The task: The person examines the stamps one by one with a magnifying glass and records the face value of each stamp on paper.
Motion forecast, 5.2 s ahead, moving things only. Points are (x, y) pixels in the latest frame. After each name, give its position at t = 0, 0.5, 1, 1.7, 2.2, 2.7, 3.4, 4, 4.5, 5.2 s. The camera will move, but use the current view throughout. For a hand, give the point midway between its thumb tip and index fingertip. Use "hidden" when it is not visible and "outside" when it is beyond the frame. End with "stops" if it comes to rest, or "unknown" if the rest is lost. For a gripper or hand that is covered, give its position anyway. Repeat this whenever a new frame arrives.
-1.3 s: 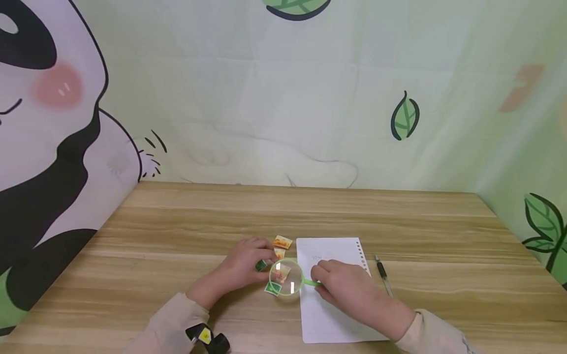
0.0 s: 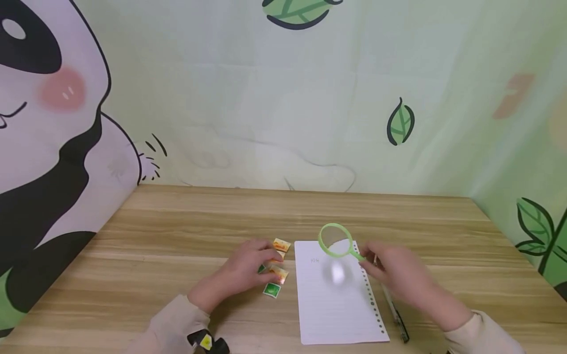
green magnifying glass: (350, 250) (380, 247) (404, 260) (418, 272) (418, 275) stops
left hand: (279, 264) (291, 267) (299, 278) stops
right hand: (351, 256) (377, 255) (398, 266) (410, 276) (410, 280) (410, 280) (392, 265) (376, 275) (368, 280) (369, 276)

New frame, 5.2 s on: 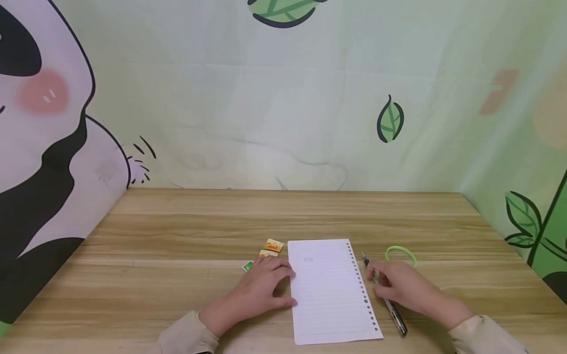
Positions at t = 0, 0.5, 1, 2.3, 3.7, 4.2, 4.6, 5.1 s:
black and clear pen: (384, 294) (380, 275) (365, 269) (379, 246) (365, 246) (356, 253) stops
right hand: (362, 274) (356, 257) (353, 253) (351, 243) (331, 240) (318, 248) stops

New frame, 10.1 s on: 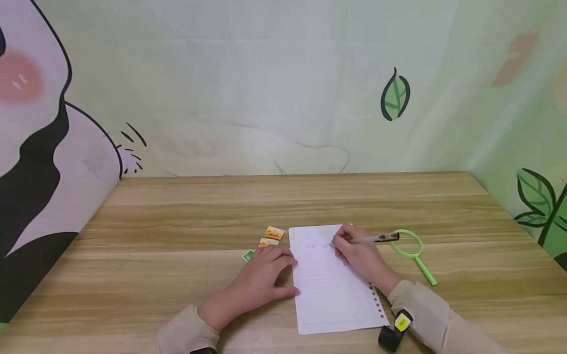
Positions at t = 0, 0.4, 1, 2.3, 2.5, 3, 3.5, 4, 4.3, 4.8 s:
black and clear pen: (366, 240) (365, 240) (365, 240) (369, 236) (367, 237) (368, 234) (373, 235) (382, 240) (375, 252) (371, 260)
right hand: (326, 236) (329, 237) (328, 237) (330, 232) (330, 231) (333, 229) (335, 231) (342, 230) (353, 231) (357, 223)

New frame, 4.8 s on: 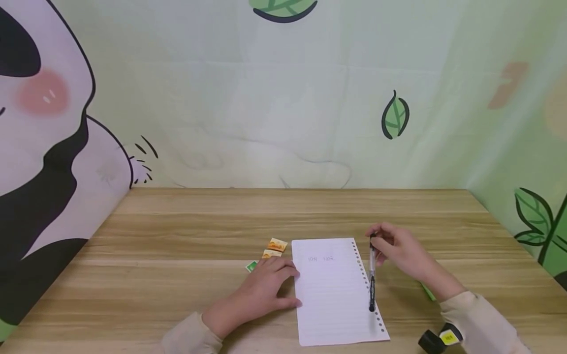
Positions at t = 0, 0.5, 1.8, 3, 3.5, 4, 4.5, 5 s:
black and clear pen: (372, 271) (376, 270) (384, 293) stops
left hand: (295, 280) (295, 280) (295, 280) (278, 261) (259, 259) (255, 260) stops
right hand: (359, 235) (358, 231) (357, 255) (382, 249) (402, 260) (409, 277) (413, 279) (417, 269)

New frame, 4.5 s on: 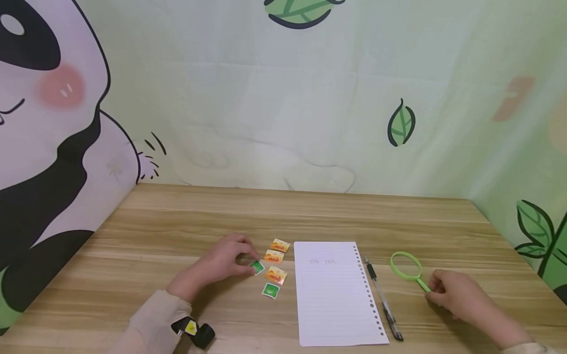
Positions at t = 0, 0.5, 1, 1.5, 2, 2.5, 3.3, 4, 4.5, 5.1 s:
green magnifying glass: (416, 278) (422, 271) (408, 245) (367, 229) (317, 243) (288, 259) (277, 270) (279, 269) (300, 251) (338, 236)
left hand: (257, 260) (257, 260) (258, 260) (257, 260) (257, 260) (255, 260) (256, 258) (256, 257) (258, 257) (275, 258)
right hand: (414, 285) (418, 275) (406, 255) (370, 237) (327, 248) (301, 258) (293, 265) (294, 265) (312, 253) (343, 243)

